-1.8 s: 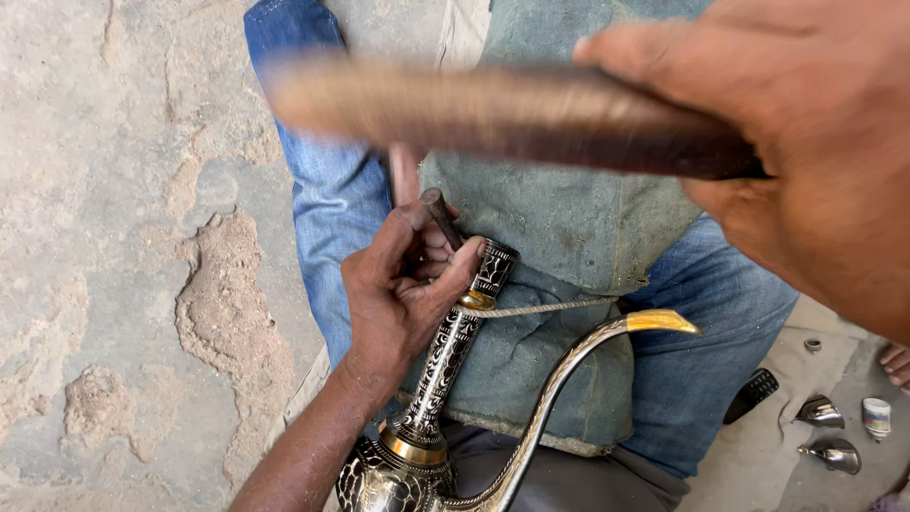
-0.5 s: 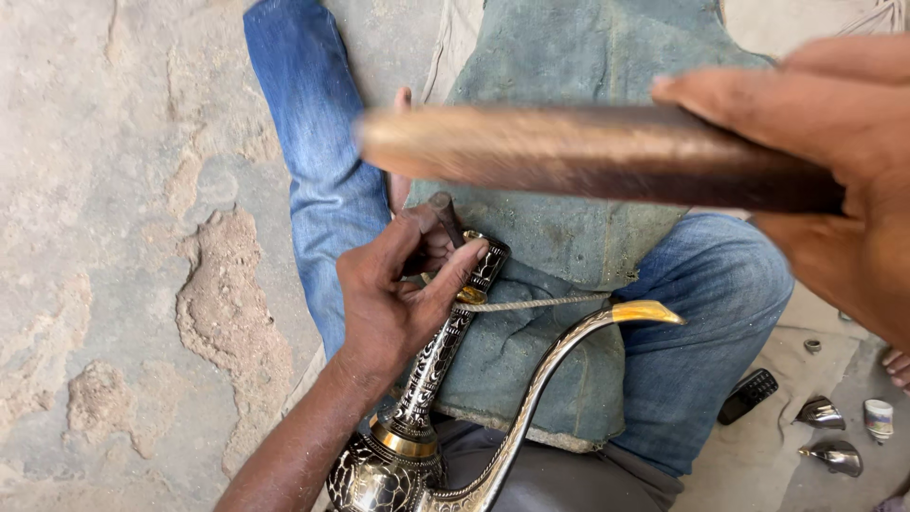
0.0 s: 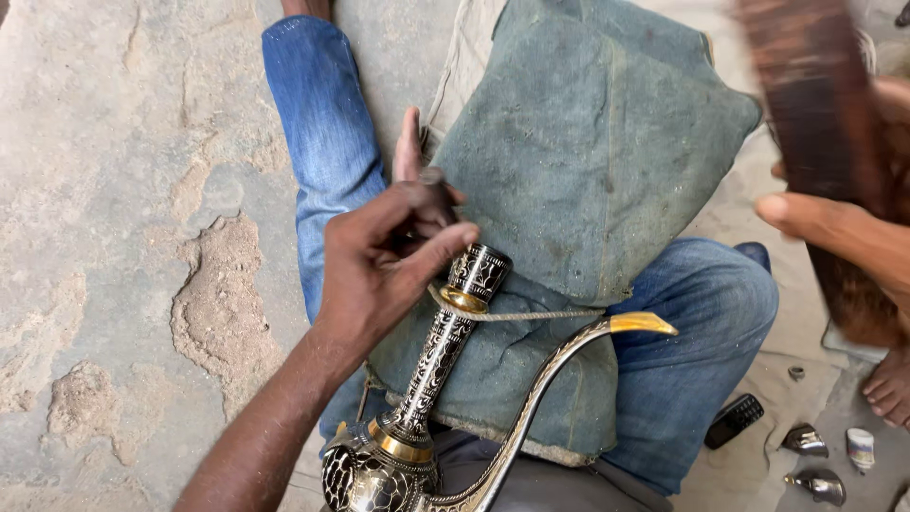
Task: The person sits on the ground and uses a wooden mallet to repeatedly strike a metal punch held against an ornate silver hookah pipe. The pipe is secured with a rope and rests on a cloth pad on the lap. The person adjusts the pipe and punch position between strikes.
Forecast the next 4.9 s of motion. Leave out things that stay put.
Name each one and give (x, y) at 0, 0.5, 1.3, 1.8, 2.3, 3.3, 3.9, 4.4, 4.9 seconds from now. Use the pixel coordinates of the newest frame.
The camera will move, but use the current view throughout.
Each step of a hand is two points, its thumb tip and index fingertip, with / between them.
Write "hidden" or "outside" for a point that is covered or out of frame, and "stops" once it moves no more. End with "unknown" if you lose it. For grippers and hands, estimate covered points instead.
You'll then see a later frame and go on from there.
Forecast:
wooden mallet stick: (822, 149) (709, 185) (798, 146) (665, 210) (680, 168) (667, 210) (811, 239) (696, 288) (790, 292)
dark metal punch: (442, 203) (511, 214) (496, 202) (502, 210) (503, 209) (509, 215) (530, 215) (546, 234) (523, 230)
left hand: (470, 237)/(453, 205) (506, 253)/(513, 197) (501, 248)/(496, 200) (504, 251)/(503, 187) (503, 248)/(505, 187) (504, 251)/(510, 186) (525, 248)/(540, 205) (536, 252)/(558, 213) (514, 266)/(507, 238)
right hand: (754, 218)/(789, 133) (749, 265)/(755, 204) (744, 258)/(739, 190) (747, 252)/(730, 182) (731, 260)/(728, 195) (738, 264)/(726, 211) (728, 298)/(755, 257) (685, 350)/(707, 331) (721, 326)/(736, 302)

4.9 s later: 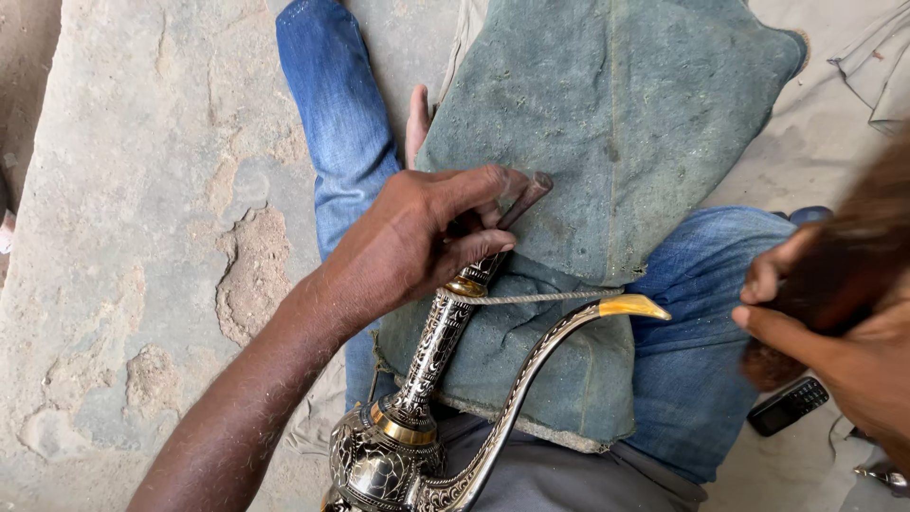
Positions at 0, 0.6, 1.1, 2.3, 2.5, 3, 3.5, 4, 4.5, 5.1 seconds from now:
wooden mallet stick: (846, 263) (683, 222) (691, 208) (757, 138) (728, 161) (874, 177) (723, 152) (867, 152) (781, 432) (900, 333)
dark metal punch: (519, 208) (517, 212) (517, 206) (516, 202) (516, 203) (513, 209) (512, 213) (516, 209) (332, 253) (491, 210)
left hand: (511, 245)/(503, 217) (510, 244)/(503, 209) (512, 241)/(517, 195) (508, 243)/(518, 181) (508, 243)/(520, 181) (508, 244)/(506, 204) (508, 247)/(491, 223) (507, 247)/(512, 202) (352, 255)/(325, 220) (491, 255)/(497, 195)
right hand: (761, 303)/(779, 276) (752, 279)/(746, 229) (771, 258)/(772, 208) (774, 251)/(786, 200) (784, 252)/(791, 197) (778, 269)/(777, 262) (771, 240)/(778, 194) (804, 265)/(763, 211) (660, 402)/(722, 373) (803, 346)/(857, 301)

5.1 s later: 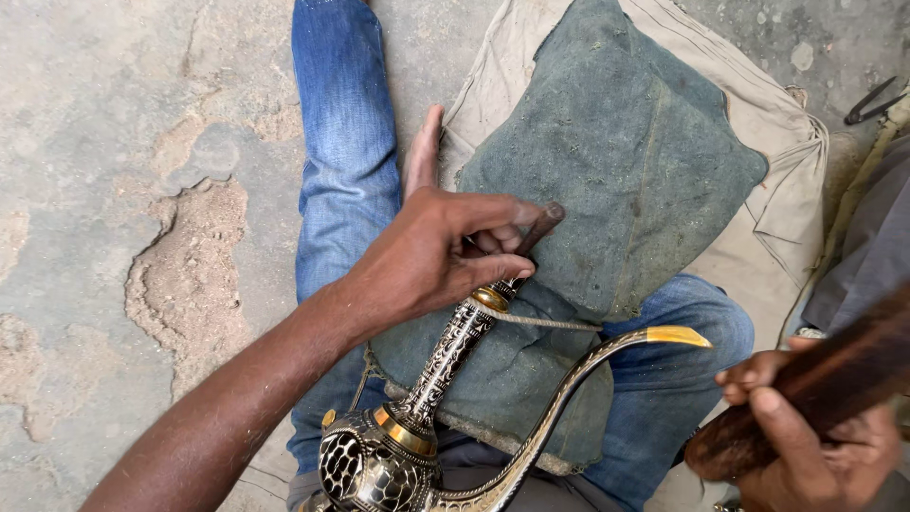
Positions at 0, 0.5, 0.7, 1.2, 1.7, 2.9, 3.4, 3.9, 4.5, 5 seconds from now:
wooden mallet stick: (818, 387) (820, 248) (747, 279) (788, 278) (802, 277) (724, 299) (810, 300) (742, 260) (840, 324) (727, 278)
dark metal punch: (533, 236) (560, 255) (556, 254) (562, 259) (562, 261) (555, 255) stops
left hand: (524, 276)/(541, 224) (540, 286)/(575, 235) (541, 284)/(578, 229) (542, 290)/(583, 244) (538, 292)/(571, 246) (543, 278)/(581, 236) (539, 277)/(564, 230) (537, 273)/(573, 217) stops
right hand: (748, 392)/(790, 360) (740, 344)/(775, 303) (738, 350)/(762, 332) (723, 361)/(743, 343) (695, 375)/(718, 348) (751, 375)/(751, 357) (742, 329)/(760, 303) (739, 319)/(750, 299) (771, 371)/(779, 336) (774, 331)/(780, 286)

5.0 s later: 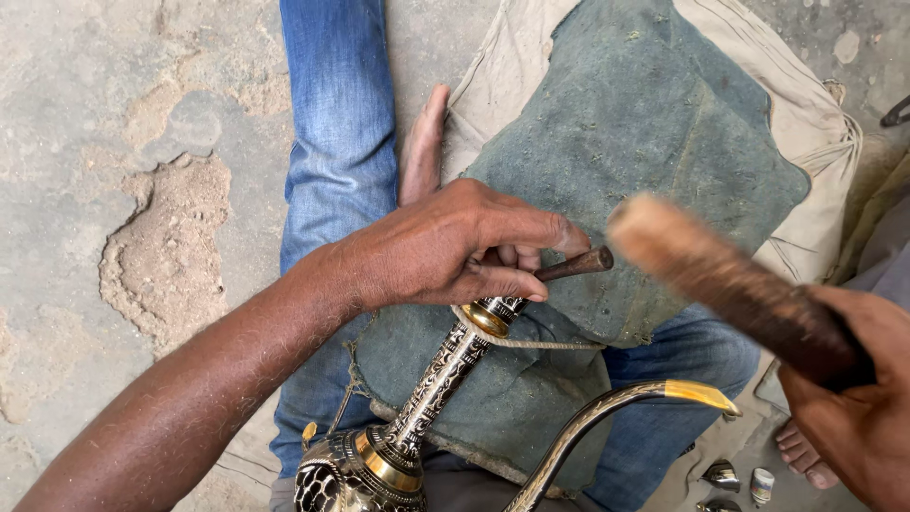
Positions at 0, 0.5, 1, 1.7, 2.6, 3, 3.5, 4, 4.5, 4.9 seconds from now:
wooden mallet stick: (746, 296) (873, 311) (869, 342) (893, 298) (745, 238) (895, 284) outside outside (799, 190) (854, 130)
dark metal punch: (569, 267) (570, 262) (566, 232) (537, 218) (561, 230) (560, 227) (559, 225) (561, 223) (552, 208) (555, 211)
left hand: (545, 295)/(591, 238) (545, 298)/(591, 241) (544, 273)/(567, 200) (527, 270)/(539, 208) (540, 272)/(566, 216) (542, 272)/(569, 211) (541, 269)/(569, 208) (541, 266)/(566, 204) (540, 256)/(560, 186) (539, 258)/(559, 191)
right hand: (792, 358)/(804, 311) (805, 354)/(812, 370) (788, 350)/(819, 339) (810, 321)/(836, 297) (797, 309)/(813, 259) (829, 316)/(832, 267) (836, 314)/(838, 265) (844, 299)/(869, 252) (834, 283)/(866, 248) (818, 279)/(822, 241)

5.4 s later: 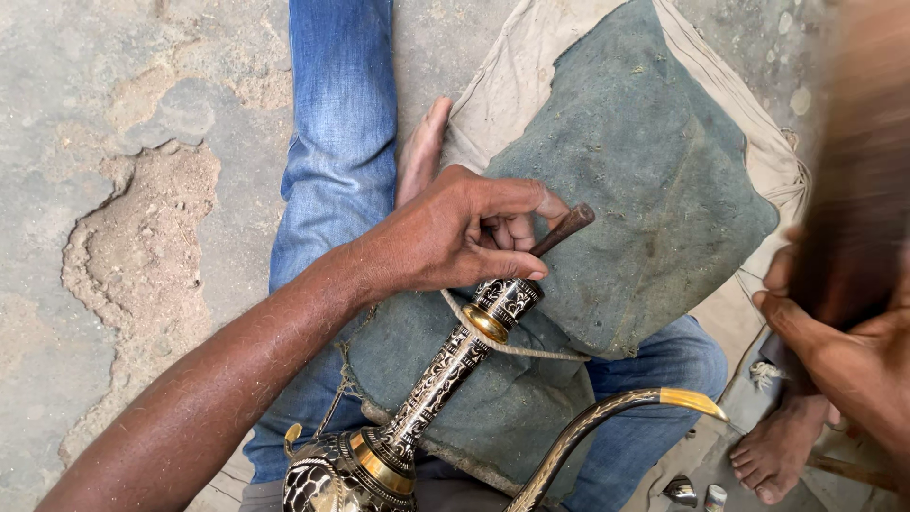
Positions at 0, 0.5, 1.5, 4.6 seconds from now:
wooden mallet stick: (857, 199) (779, 208) (724, 256) hidden
left hand: (540, 277)/(565, 226) (541, 268)/(566, 212) (535, 273)/(563, 218) (469, 240)/(427, 65)
right hand: (768, 302)/(793, 266) (783, 311)/(789, 284) (799, 305)/(820, 278) unknown

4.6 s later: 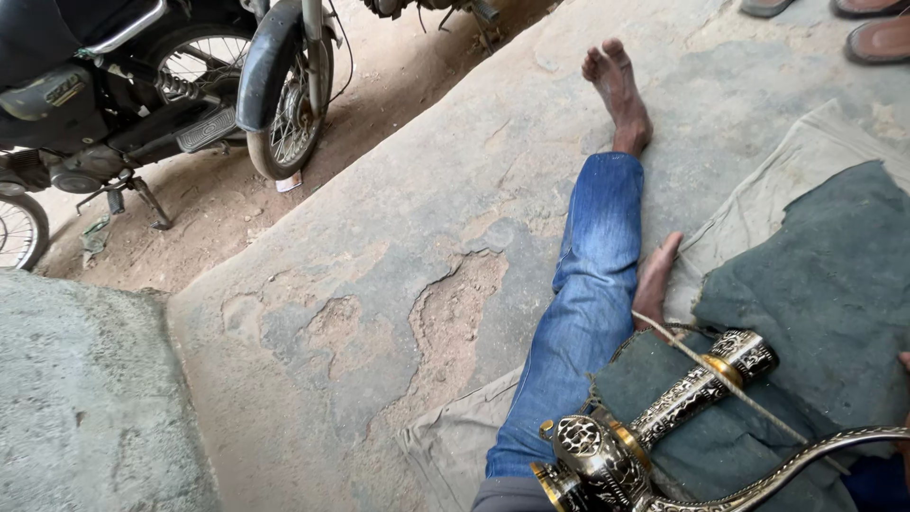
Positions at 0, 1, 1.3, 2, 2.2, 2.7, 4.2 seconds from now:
dark metal punch: hidden hidden (655, 295) (800, 335) (807, 338) (813, 345) (811, 319)
left hand: (711, 332)/(691, 206) (770, 442)/(803, 396) (660, 341)/(684, 317) (775, 362)/(813, 320) (784, 363)/(824, 322) (783, 367)/(833, 327) (792, 351)/(823, 306)

